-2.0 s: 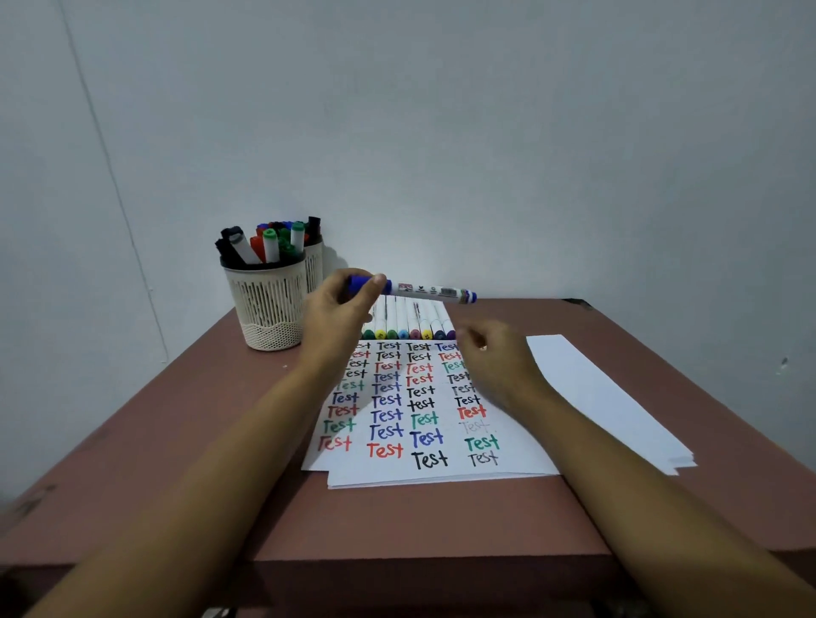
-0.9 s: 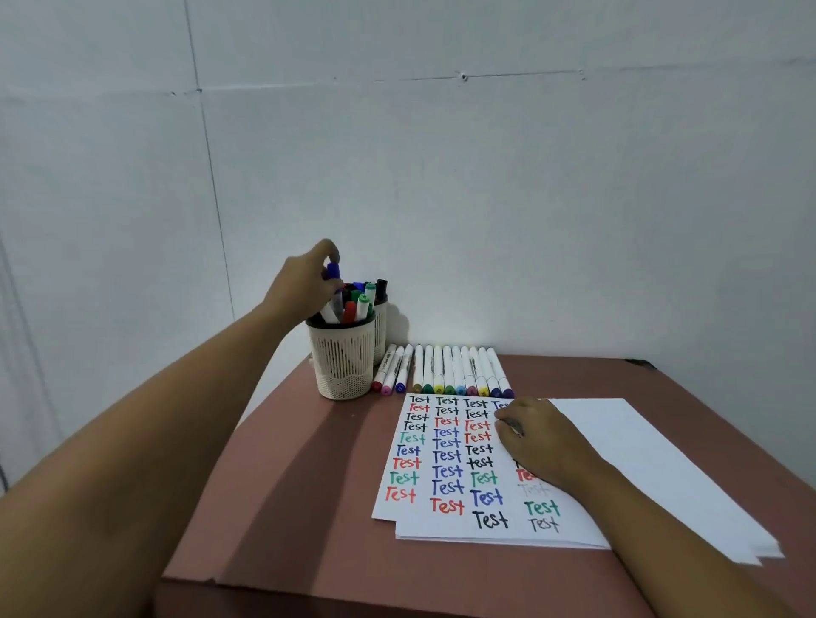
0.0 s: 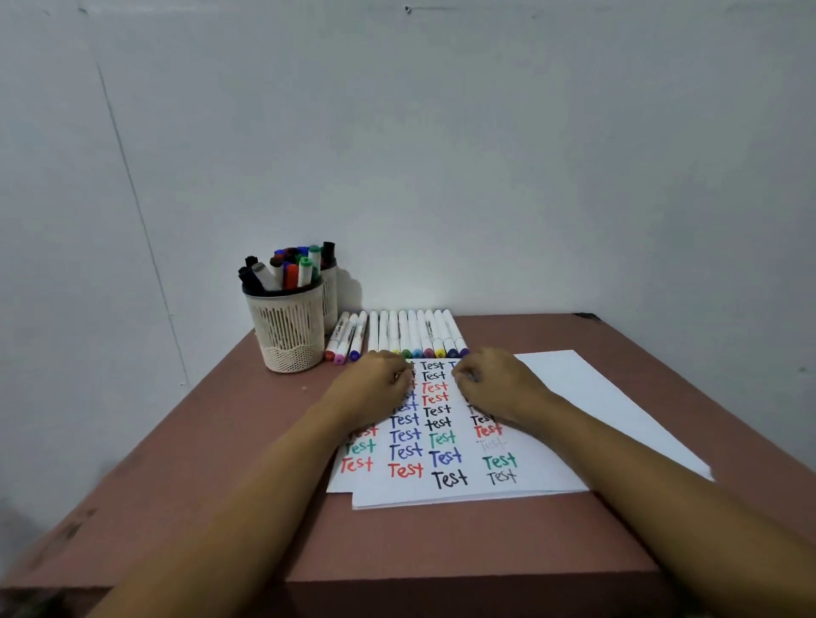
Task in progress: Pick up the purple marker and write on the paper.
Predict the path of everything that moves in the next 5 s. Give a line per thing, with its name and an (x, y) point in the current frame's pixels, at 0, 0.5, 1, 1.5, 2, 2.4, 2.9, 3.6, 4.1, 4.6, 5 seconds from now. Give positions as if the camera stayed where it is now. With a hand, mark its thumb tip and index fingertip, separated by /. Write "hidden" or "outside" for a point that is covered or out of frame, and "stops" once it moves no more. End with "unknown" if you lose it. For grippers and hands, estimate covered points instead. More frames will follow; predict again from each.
white marker with purple ends: (455, 333) (455, 333) (476, 308) (470, 352) (477, 343) (478, 343) (525, 329) (543, 333) (535, 332) (534, 336) (541, 334)
left hand: (408, 366)/(408, 371) (410, 366)/(413, 367) (411, 359)/(416, 337) (436, 360)/(433, 349) (450, 364)/(439, 359) (451, 363)/(443, 358) (428, 337)/(422, 345) (397, 348)/(412, 351) stops
right hand: (456, 370)/(455, 378) (463, 344)/(470, 348) (512, 307)/(510, 321) (520, 327)/(512, 349) (459, 331)/(456, 354) (458, 340)/(457, 356) (507, 316)/(504, 330) (501, 358)/(513, 361) (503, 355)/(508, 358) (498, 361)/(510, 365) (507, 356)/(514, 362)

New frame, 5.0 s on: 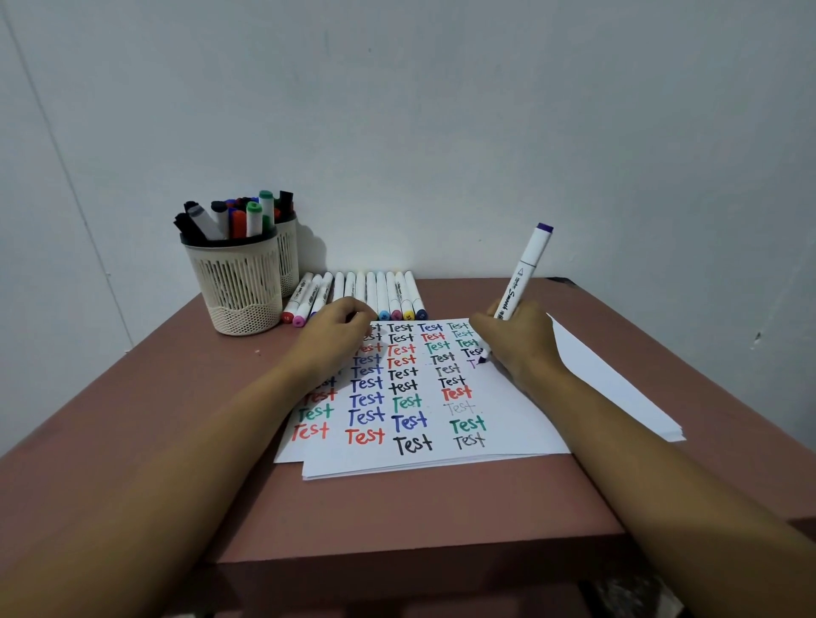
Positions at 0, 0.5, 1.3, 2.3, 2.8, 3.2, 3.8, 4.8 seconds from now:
white marker with purple ends: (515, 291) (518, 290) (525, 289) (552, 278) (514, 284) (481, 296) (464, 302) (367, 268)
left hand: (363, 308)/(379, 311) (363, 310)/(379, 314) (364, 309)/(378, 313) (371, 303)/(384, 301) (405, 320)/(416, 297) (422, 330)/(418, 288) (426, 339)/(408, 348) (331, 240)/(328, 236)
right hand: (478, 316)/(485, 321) (484, 314)/(491, 320) (488, 313)/(496, 321) (486, 276)/(500, 294) (458, 297)/(461, 302) (438, 305)/(440, 308) (424, 312)/(426, 320) (454, 322)/(449, 334)

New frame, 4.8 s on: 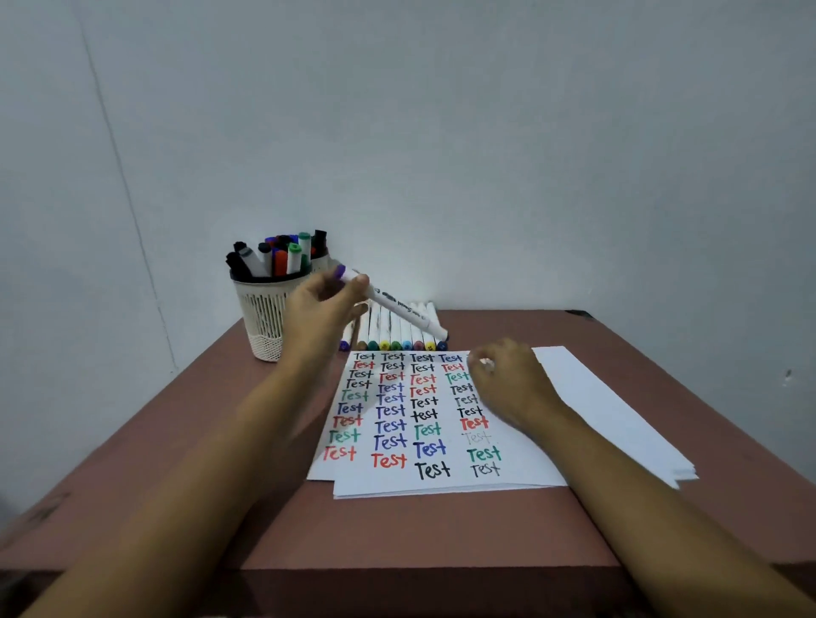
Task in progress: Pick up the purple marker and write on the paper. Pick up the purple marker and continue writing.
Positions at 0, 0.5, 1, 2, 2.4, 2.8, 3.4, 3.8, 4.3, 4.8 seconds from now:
white marker with purple ends: (393, 303) (277, 187) (251, 195) (274, 252) stops
white marker with navy ends: (435, 320) (435, 320) (435, 320) (435, 320) (435, 320) (436, 321) (459, 318) (455, 344) (467, 333) (467, 332)
left hand: (361, 279)/(358, 275) (257, 134)/(252, 113) (240, 137)/(239, 122) (362, 289)/(369, 280) (396, 367)/(397, 355) (396, 366)/(399, 354) (398, 349)/(402, 312) (418, 353)/(411, 355) (428, 357)/(422, 362) (442, 351)/(435, 356)
right hand: (472, 354)/(468, 364) (458, 366)/(459, 358) (461, 366)/(459, 356) (460, 366)/(460, 358) (460, 333)/(470, 353) (443, 336)/(449, 345) (515, 319)/(499, 332) (517, 307)/(487, 349) (440, 335)/(436, 347) (443, 330)/(440, 345)

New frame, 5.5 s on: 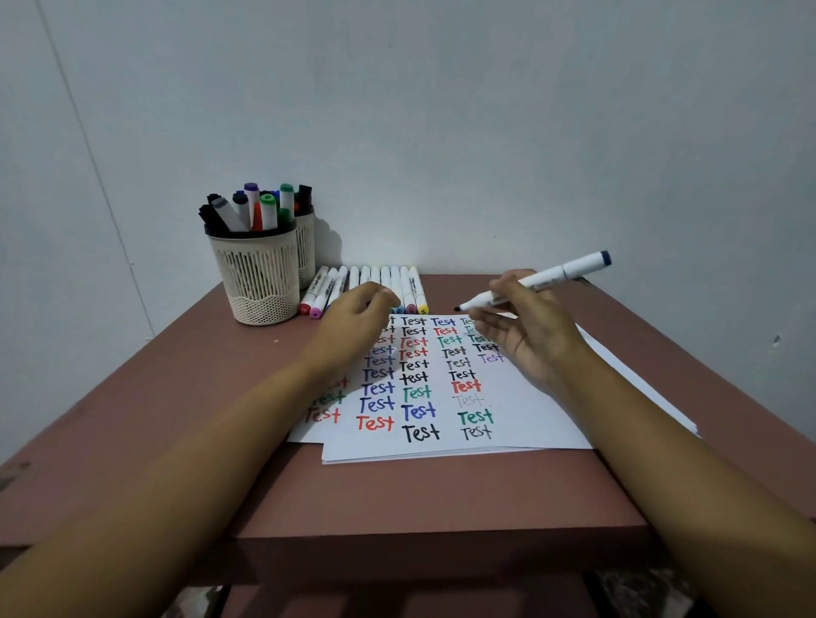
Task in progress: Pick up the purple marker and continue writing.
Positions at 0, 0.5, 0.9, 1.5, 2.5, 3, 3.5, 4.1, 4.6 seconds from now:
white marker with navy ends: (534, 283) (538, 292) (531, 297) (527, 295) (531, 294) (534, 292) (544, 292) (541, 291) (569, 284)
left hand: (386, 286)/(400, 303) (394, 308)/(402, 306) (389, 304)/(400, 303) (390, 306)/(400, 305) (390, 308)/(400, 308) (390, 309)/(401, 310) (391, 309)/(402, 310) (390, 308)/(400, 306) (404, 302)/(425, 297)
right hand: (485, 280)/(500, 287) (492, 318)/(506, 321) (486, 324)/(496, 324) (486, 325)/(496, 330) (498, 319)/(504, 325) (499, 317)/(503, 321) (506, 315)/(508, 320) (510, 313)/(514, 322) (506, 270)/(516, 304)

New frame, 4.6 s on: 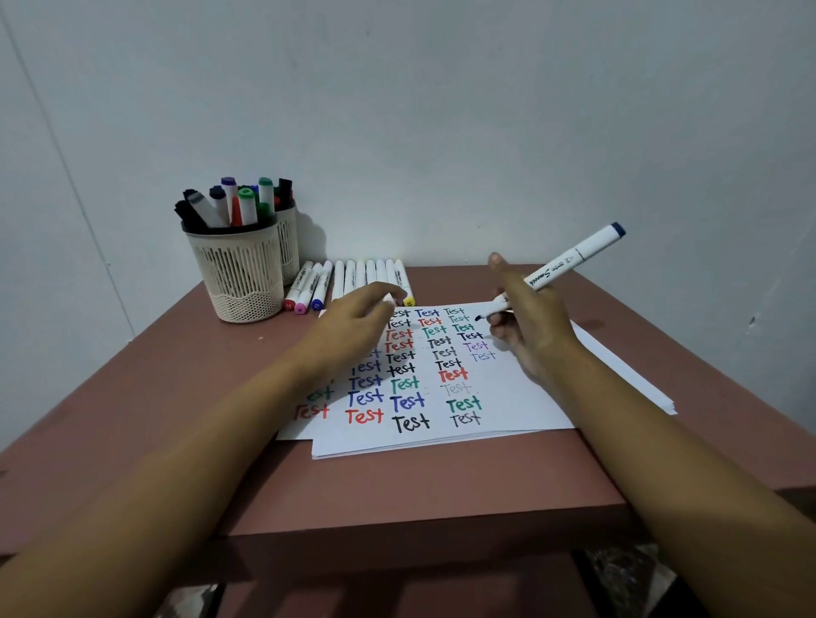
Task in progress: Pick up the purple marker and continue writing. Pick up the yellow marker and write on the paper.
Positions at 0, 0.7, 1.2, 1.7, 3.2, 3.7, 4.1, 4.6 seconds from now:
white marker with navy ends: (551, 271) (484, 288) (473, 291) (472, 293) (208, 128) (230, 189) (220, 189) (208, 187)
left hand: (389, 295)/(410, 288) (422, 315)/(424, 302) (423, 308)/(414, 341) (424, 305)/(413, 335) (180, 70)/(161, 33) (227, 171)/(216, 149) (277, 202)/(276, 187) (376, 323)/(376, 310)
right hand: (490, 260)/(500, 293) (441, 286)/(439, 295) (427, 294)/(433, 303) (427, 294)/(431, 306) (442, 322)/(438, 317) (442, 321)/(437, 312) (441, 322)/(438, 313) (432, 294)/(439, 310)

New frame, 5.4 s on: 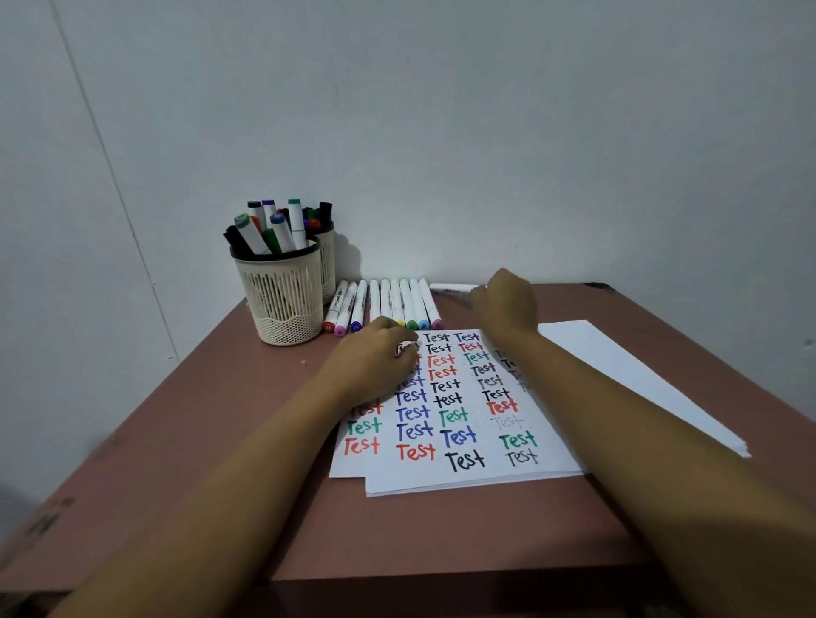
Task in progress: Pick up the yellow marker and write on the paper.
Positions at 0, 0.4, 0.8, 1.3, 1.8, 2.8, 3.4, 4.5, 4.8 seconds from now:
white marker with yellow ends: (464, 288) (481, 298) (491, 319) (509, 320) (508, 364) (581, 314) (588, 315) (605, 310) (582, 317)
left hand: (417, 341)/(419, 327) (433, 330)/(430, 278) (453, 338)/(442, 325) (474, 343)/(462, 336) (465, 350)/(464, 326) (416, 316)/(425, 320) (424, 332)/(418, 326) stops
right hand: (488, 285)/(488, 293) (539, 277)/(522, 294) (542, 284)/(536, 305) (494, 311)/(493, 325) (474, 324)/(479, 370) (526, 312)/(547, 318) (527, 340)/(547, 346) (545, 338)/(557, 345) (535, 350)/(547, 355)

